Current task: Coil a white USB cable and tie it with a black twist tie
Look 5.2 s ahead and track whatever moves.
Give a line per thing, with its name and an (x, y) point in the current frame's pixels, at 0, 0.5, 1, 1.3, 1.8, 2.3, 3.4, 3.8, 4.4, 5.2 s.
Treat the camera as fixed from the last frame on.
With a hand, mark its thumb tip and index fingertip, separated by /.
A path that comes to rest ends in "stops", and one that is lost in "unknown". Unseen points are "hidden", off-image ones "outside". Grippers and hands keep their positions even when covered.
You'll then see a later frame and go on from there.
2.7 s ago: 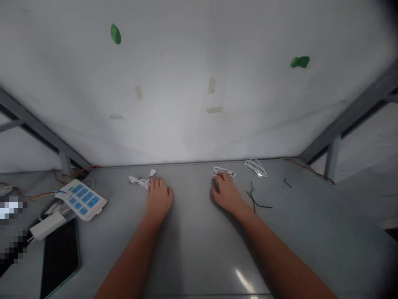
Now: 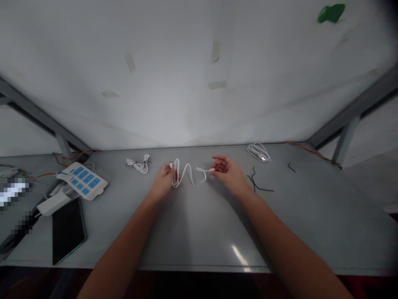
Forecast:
white USB cable: (187, 174) (187, 171) (195, 173) (199, 175) (199, 180) (200, 180) (199, 191) (199, 187) (191, 184) (197, 179)
left hand: (177, 165)/(175, 167) (168, 161)/(168, 165) (119, 157)/(123, 158) (187, 174)/(188, 173) (195, 180)/(198, 178) (195, 181)/(196, 178) (195, 181)/(195, 186) (188, 172)/(189, 178) (193, 170)/(191, 173) (199, 178)/(197, 171)
right hand: (210, 172)/(213, 159) (226, 158)/(226, 157) (275, 146)/(273, 147) (217, 166)/(215, 165) (204, 179)/(202, 178) (205, 180)/(202, 178) (200, 185)/(200, 180) (201, 171)/(198, 174) (195, 196)/(197, 169) (196, 186)/(194, 180)

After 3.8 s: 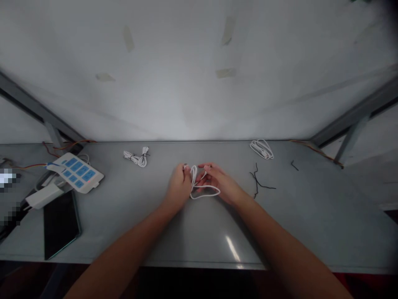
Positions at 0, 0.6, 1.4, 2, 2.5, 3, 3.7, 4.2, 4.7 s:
white USB cable: (200, 183) (192, 180) (198, 174) (199, 176) (203, 169) (196, 181) (203, 176) (204, 174) (196, 165)
black twist tie: (261, 185) (261, 185) (261, 185) (261, 185) (261, 185) (261, 185) (261, 185) (261, 183) (217, 157)
left hand: (189, 166)/(190, 173) (194, 165)/(192, 168) (201, 173)/(199, 166) (204, 177)/(207, 171) (195, 165)/(197, 164) (190, 160)/(193, 174) (200, 170)/(203, 171) (197, 169)/(199, 168) (191, 165)/(193, 163)
right hand: (204, 166)/(200, 169) (197, 192)/(199, 164) (197, 182)/(195, 175) (203, 169)/(203, 172) (210, 163)/(210, 163) (195, 176)/(194, 176) (205, 167)/(207, 171) (252, 163)/(261, 167) (224, 164)/(224, 166)

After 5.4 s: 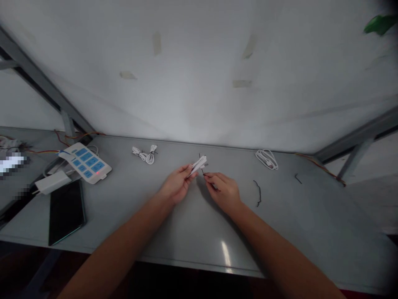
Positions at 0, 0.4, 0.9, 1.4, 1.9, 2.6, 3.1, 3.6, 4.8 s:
white USB cable: (198, 165) (203, 170) (205, 171) (203, 173) (200, 178) (202, 175) (202, 178) (202, 179) (205, 175)
left hand: (193, 168)/(194, 167) (198, 170)/(199, 170) (199, 169)/(194, 169) (197, 170)/(198, 167) (197, 173)/(199, 171) (199, 171)/(201, 170) (201, 174)/(202, 172) (201, 174)/(203, 174) (208, 178)/(207, 168)
right hand: (204, 180)/(205, 188) (203, 184)/(205, 191) (203, 179)/(201, 181) (202, 183)/(199, 185) (210, 182)/(207, 184) (203, 183)/(199, 184) (204, 186)/(201, 188) (206, 185)/(203, 189) (212, 171)/(213, 170)

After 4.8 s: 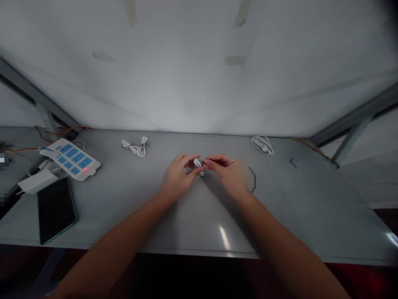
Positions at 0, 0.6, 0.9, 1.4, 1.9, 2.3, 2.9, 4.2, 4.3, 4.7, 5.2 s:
white USB cable: (199, 165) (198, 160) (194, 160) (194, 165) (194, 166) (194, 164) (194, 161) (207, 159) (202, 159) (199, 169) (200, 166)
left hand: (202, 168)/(200, 158) (201, 162)/(202, 152) (195, 158)/(200, 161) (195, 158)/(197, 165) (196, 162)/(197, 166) (196, 155)/(196, 164) (196, 155)/(197, 165) (192, 169)/(200, 176) (194, 169)/(203, 176) (203, 167)/(203, 170) (194, 165)/(202, 166)
right hand: (205, 160)/(206, 159) (206, 159)/(208, 157) (200, 162)/(203, 162) (199, 162)/(200, 164) (200, 162)/(200, 165) (204, 168)/(197, 168) (200, 168)/(192, 169) (209, 162)/(211, 166) (206, 163)/(208, 167) (204, 169)/(203, 171) (202, 162)/(204, 167)

